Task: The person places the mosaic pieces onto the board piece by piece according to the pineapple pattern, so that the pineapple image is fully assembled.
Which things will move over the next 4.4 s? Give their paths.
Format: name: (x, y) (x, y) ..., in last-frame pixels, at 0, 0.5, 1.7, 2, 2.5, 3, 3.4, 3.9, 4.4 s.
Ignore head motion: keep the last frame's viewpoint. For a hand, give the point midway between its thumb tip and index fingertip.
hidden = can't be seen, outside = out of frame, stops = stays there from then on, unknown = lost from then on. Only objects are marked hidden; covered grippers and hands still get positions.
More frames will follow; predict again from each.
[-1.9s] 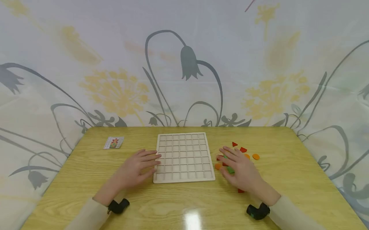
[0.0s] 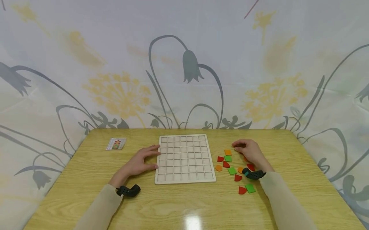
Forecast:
red triangle mosaic piece: (235, 146) (235, 145) (216, 144) (200, 142) (184, 143) stops
right hand: (235, 146) (235, 145) (218, 142) (202, 142) (186, 141) (185, 143) (186, 144) (191, 137) (214, 138)

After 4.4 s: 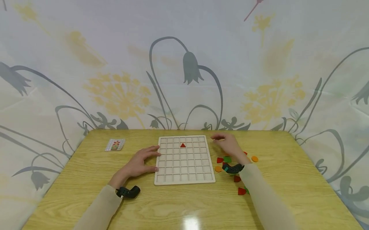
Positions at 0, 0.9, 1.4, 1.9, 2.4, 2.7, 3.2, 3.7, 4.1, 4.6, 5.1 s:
orange square mosaic piece: (227, 153) (227, 154) (226, 148) (227, 144) (218, 139) (206, 142) (186, 149) (183, 151) stops
right hand: (214, 139) (227, 152) (227, 147) (228, 142) (219, 140) (207, 142) (188, 149) (185, 151) (186, 151) (186, 150) (204, 145)

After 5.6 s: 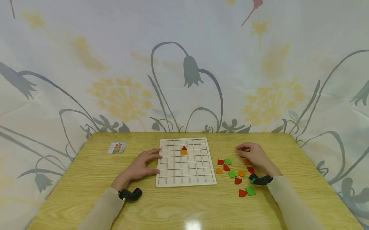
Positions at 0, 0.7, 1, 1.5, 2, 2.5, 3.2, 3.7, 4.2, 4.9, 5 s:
red quarter-circle mosaic piece: (243, 155) (243, 155) (243, 155) (243, 155) (243, 153) (233, 149) (210, 147) (194, 150) (191, 152) stops
right hand: (237, 150) (243, 152) (243, 153) (243, 153) (245, 151) (235, 148) (210, 146) (196, 149) (193, 153) stops

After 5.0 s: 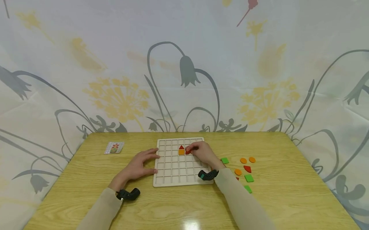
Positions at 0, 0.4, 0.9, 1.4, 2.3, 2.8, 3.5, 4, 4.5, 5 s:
red quarter-circle mosaic piece: (218, 161) (218, 161) (218, 161) (218, 161) (218, 161) (217, 161) (216, 161) (215, 157) (214, 152) (205, 147)
right hand: (190, 151) (189, 150) (188, 150) (195, 146) (217, 156) (217, 158) (217, 159) (217, 157) (216, 150) (206, 148)

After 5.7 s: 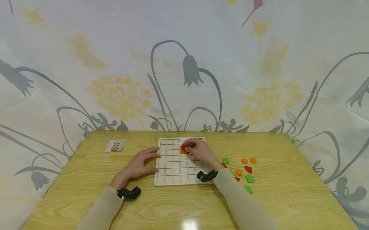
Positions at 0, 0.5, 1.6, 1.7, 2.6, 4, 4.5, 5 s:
red quarter-circle mosaic piece: (184, 147) (176, 150) stops
right hand: (186, 147) (179, 149) (178, 151) (178, 152) (190, 144) (254, 154) (253, 158) (252, 159)

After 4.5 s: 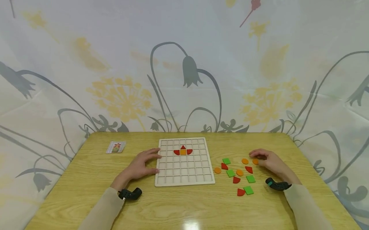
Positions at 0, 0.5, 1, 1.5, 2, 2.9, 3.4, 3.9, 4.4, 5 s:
orange round mosaic piece: (255, 162) (255, 159) (253, 155) (248, 150) (227, 148) (189, 158) (184, 158) stops
right hand: (254, 158) (253, 159) (251, 154) (247, 149) (227, 148) (189, 159) (184, 159) (184, 159) (185, 158) (199, 151)

